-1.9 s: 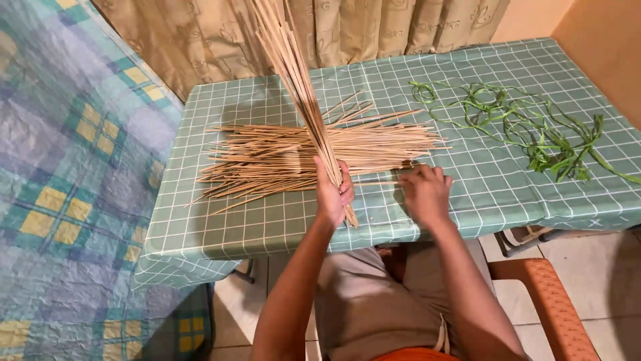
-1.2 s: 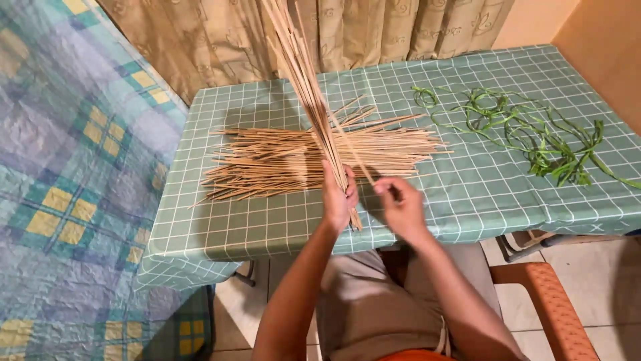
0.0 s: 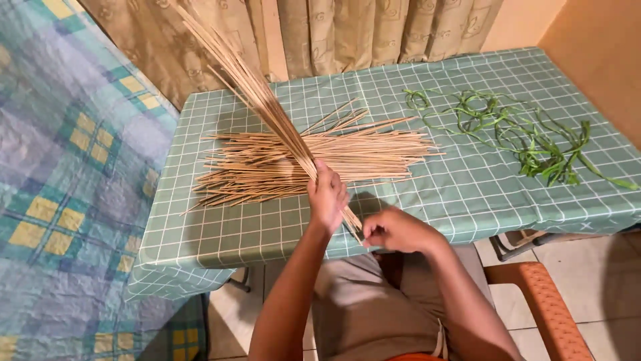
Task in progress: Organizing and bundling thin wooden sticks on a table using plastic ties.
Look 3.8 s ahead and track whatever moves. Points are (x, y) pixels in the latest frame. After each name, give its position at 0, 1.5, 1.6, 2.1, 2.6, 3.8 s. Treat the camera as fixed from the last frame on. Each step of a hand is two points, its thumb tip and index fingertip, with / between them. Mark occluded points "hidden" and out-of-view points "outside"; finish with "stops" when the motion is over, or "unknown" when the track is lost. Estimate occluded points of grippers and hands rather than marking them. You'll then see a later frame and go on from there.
thin wooden stick: hidden hidden hidden (348, 189) (356, 159) (375, 142)
right hand: (367, 244)/(367, 240) (381, 193)/(376, 191) (389, 189)/(389, 171) (396, 199)/(390, 192) (424, 186)/(419, 177) (433, 175)/(428, 171)

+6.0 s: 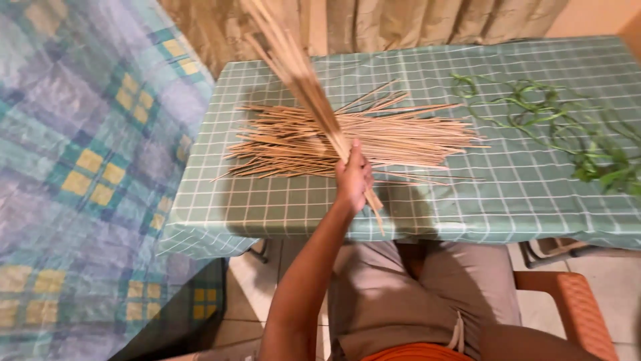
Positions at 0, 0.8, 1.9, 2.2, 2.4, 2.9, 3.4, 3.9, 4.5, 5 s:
bundle of thin wooden sticks: (314, 102) (297, 103) (322, 98) (317, 93) (321, 91) (339, 92) (300, 95) (310, 101) (293, 99) (296, 93)
thin wooden stick: hidden hidden (380, 178) (385, 154) (417, 117) (369, 88) hidden hidden hidden hidden
left hand: (354, 140)/(361, 163) (343, 141)/(357, 162) (331, 142)/(366, 159) (328, 143)/(364, 158) (333, 144)/(368, 161) (375, 150)/(384, 165) (359, 143)/(373, 167) (350, 143)/(366, 173) (350, 143)/(361, 167) (357, 145)/(367, 170)
right hand: (609, 306)/(573, 290) (392, 221)/(387, 203) (416, 186)/(411, 183) (445, 185)/(441, 172) (459, 172)/(456, 169) (388, 183)/(383, 180) (381, 203)/(378, 190) (398, 226)/(400, 215) (408, 190)/(413, 163) (431, 188)/(427, 179)

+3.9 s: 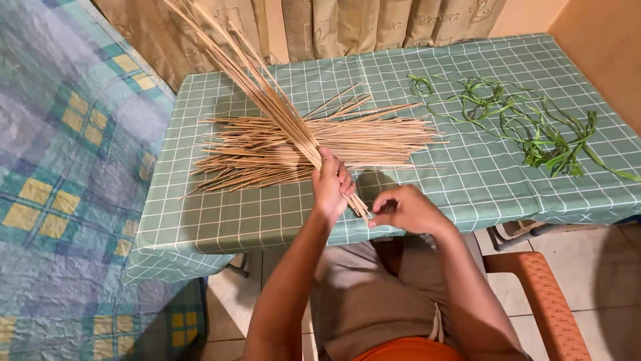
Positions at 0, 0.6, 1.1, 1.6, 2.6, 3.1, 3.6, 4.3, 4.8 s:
bundle of thin wooden sticks: (276, 108) (259, 107) (262, 101) (280, 104) (273, 105) (281, 110) (292, 115) (291, 115) (286, 109)
thin wooden stick: hidden hidden (352, 169) (341, 114) hidden hidden hidden hidden hidden
left hand: (320, 148)/(339, 176) (320, 147)/(333, 171) (327, 150)/(339, 173) (334, 151)/(346, 147) (325, 147)/(339, 163) (323, 147)/(341, 164) (326, 148)/(343, 166) (324, 149)/(338, 169) (326, 148)/(347, 160)
right hand: (374, 225)/(375, 214) (381, 189)/(383, 162) (403, 185)/(398, 177) (406, 173)/(399, 164) (364, 214)/(372, 203) (368, 220)/(374, 212) (367, 229)/(370, 213) (388, 198)/(385, 192) (424, 176)/(416, 163)

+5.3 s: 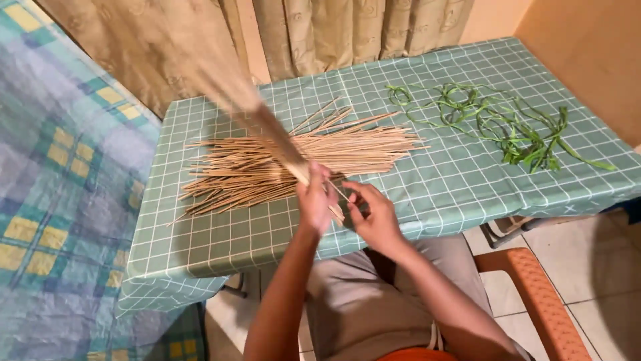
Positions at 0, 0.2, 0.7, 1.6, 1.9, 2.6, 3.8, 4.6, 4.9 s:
bundle of thin wooden sticks: (255, 115) (219, 134) (230, 131) (230, 138) (225, 139) (266, 128) (252, 124) (272, 119) (255, 122)
thin wooden stick: (295, 155) (273, 160) hidden hidden hidden hidden hidden hidden hidden
left hand: (310, 165)/(328, 173) (289, 163)/(303, 176) (299, 165)/(315, 178) (298, 161)/(314, 174) (296, 161)/(313, 172) (312, 162)/(321, 178) (313, 164)/(316, 189) (322, 163)/(328, 180) (308, 161)/(321, 184)
right hand: (349, 206)/(341, 188) (357, 211)/(347, 203) (353, 210)/(345, 198) (363, 222)/(356, 212) (359, 221)/(349, 215) (372, 165)/(367, 156) (417, 162)/(407, 159) (339, 213)/(337, 211) (343, 228)/(340, 217)

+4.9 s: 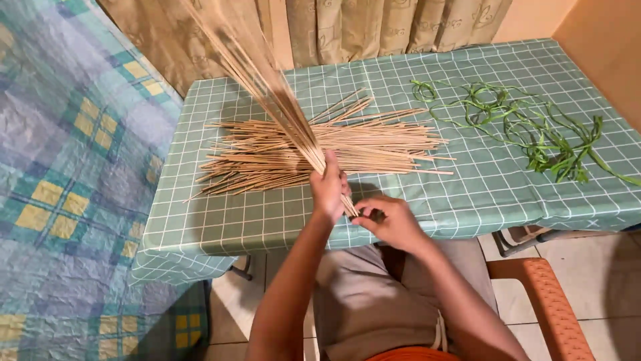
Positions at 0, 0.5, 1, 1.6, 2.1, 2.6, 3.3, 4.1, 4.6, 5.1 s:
bundle of thin wooden sticks: (280, 105) (283, 118) (268, 120) (273, 118) (251, 116) (251, 118) (266, 103) (279, 108) (272, 114) (293, 115)
left hand: (330, 150)/(340, 174) (328, 149)/(338, 173) (322, 150)/(334, 171) (327, 158)/(341, 176) (317, 155)/(328, 172) (315, 155)/(324, 170) (328, 155)/(331, 166) (335, 153)/(349, 167) (325, 151)/(340, 164) (338, 153)/(341, 174)
right hand: (358, 220)/(357, 209) (365, 221)/(365, 202) (365, 215)/(375, 205) (396, 164)/(393, 154) (428, 158)/(421, 151) (447, 161)/(441, 159) (466, 168)/(463, 163) (372, 204)/(364, 201) (370, 215)/(369, 203) (358, 232)/(357, 202)

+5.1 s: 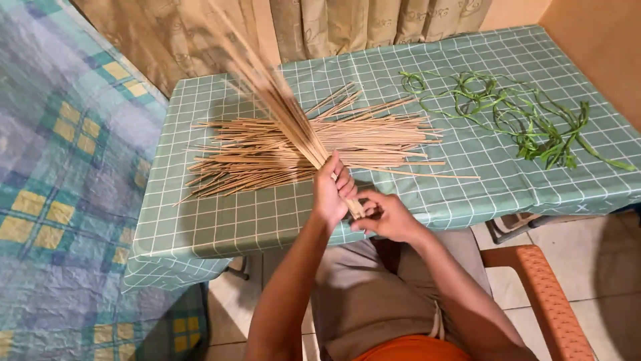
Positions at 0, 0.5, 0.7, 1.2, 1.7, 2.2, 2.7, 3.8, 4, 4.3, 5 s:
bundle of thin wooden sticks: (284, 112) (277, 110) (272, 107) (263, 106) (268, 102) (277, 108) (229, 114) (239, 114) (225, 115) stops
thin wooden stick: (391, 172) (391, 172) (391, 172) (379, 172) (328, 138) (284, 133) (284, 147) hidden hidden hidden hidden
thin wooden stick: (375, 164) (375, 164) (375, 164) (375, 164) (375, 164) (375, 164) (375, 164) (375, 164) (375, 164) (375, 164) (356, 141)
left hand: (332, 150)/(336, 171) (326, 149)/(334, 174) (322, 146)/(328, 171) (324, 149)/(327, 170) (337, 152)/(339, 166) (331, 148)/(341, 170) (295, 147)/(313, 168) (325, 154)/(329, 173) (320, 155)/(322, 173) (329, 158)/(327, 175) (327, 157)/(326, 173)
right hand: (356, 229)/(354, 198) (359, 224)/(354, 198) (391, 194)/(377, 181) (419, 179)/(414, 171) (388, 186)/(376, 172) (355, 199)/(349, 190) (384, 228)/(378, 221) (370, 199)/(372, 190) (379, 189)/(373, 183) (395, 194)/(381, 165) (425, 171)/(421, 163)

